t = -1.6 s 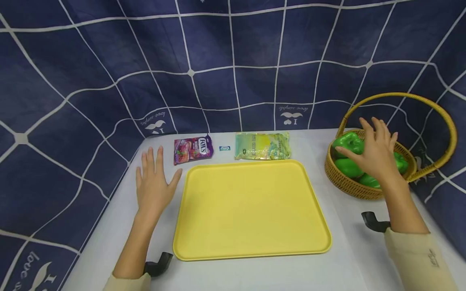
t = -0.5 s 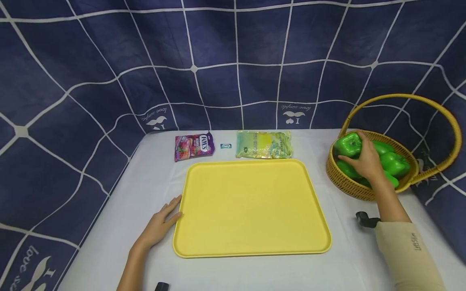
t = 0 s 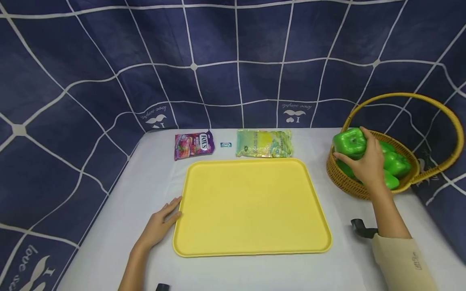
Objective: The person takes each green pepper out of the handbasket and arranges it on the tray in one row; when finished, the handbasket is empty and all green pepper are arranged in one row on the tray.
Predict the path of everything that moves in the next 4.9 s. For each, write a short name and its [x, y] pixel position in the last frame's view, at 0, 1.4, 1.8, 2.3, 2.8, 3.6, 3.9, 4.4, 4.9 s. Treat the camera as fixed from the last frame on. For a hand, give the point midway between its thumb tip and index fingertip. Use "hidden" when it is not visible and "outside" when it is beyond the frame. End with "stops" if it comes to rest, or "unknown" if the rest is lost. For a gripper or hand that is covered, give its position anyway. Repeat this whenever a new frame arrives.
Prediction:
green bell pepper: [350, 143] [206, 176] [193, 177] [189, 177] stops
right hand: [349, 141] [199, 177] [189, 177] [184, 177] unknown

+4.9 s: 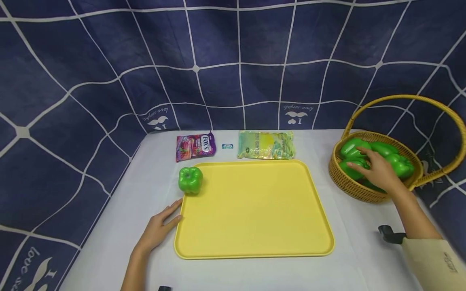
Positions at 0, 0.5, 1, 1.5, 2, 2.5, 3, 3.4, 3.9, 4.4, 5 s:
green bell pepper: [354, 168] [354, 167] [357, 167] [365, 155] [357, 155] [352, 155] [337, 151] [318, 154] [278, 159] [234, 169] [213, 179]
right hand: [355, 155] [354, 160] [357, 162] [377, 150] [365, 155] [358, 152] [343, 153] [319, 153] [276, 159] [229, 169] [209, 179]

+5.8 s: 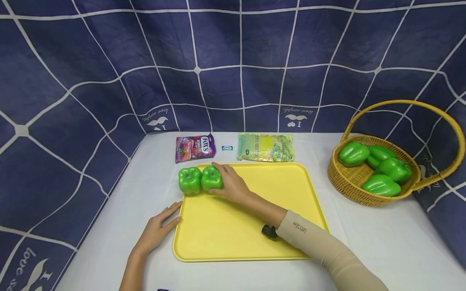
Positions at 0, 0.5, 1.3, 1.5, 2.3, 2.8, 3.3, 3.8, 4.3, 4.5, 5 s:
right hand: [207, 178] [207, 178] [222, 175] [253, 170] [386, 172] [388, 179] [381, 177] [377, 175] [375, 174] stops

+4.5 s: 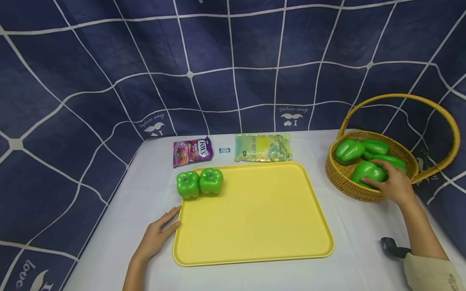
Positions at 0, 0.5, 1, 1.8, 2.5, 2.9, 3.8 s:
green bell pepper: [369, 175] [370, 174] [372, 175] [375, 168] [350, 155] [300, 162] [236, 181]
right hand: [371, 170] [370, 168] [374, 171] [378, 165] [348, 155] [296, 162] [229, 181]

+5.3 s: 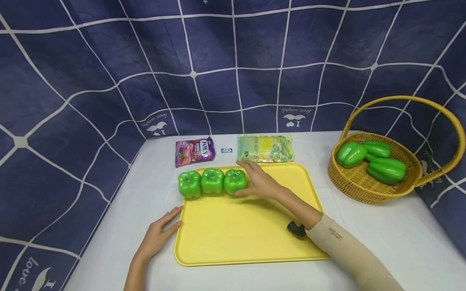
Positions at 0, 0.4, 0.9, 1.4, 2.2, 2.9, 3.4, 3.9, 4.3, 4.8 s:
green bell pepper: [387, 170] [387, 170] [387, 170] [385, 169] [378, 168] [377, 167] [367, 161] [344, 159] [335, 160] [297, 167]
right hand: [234, 178] [281, 168] [365, 157] [389, 158] [387, 169] [384, 166] [373, 160] [348, 159] [332, 158] [292, 167]

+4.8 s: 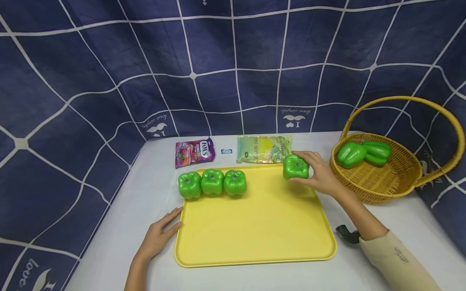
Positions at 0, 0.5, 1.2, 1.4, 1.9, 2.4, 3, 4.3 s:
green bell pepper: [296, 167] [268, 181] [258, 181] stops
green bell pepper: [352, 154] [352, 154] [352, 154] [352, 154] [352, 154] [352, 154] [350, 154] [359, 164]
right hand: [292, 168] [262, 181] [251, 180] [251, 180] [254, 177] [311, 157] [353, 146] [363, 162]

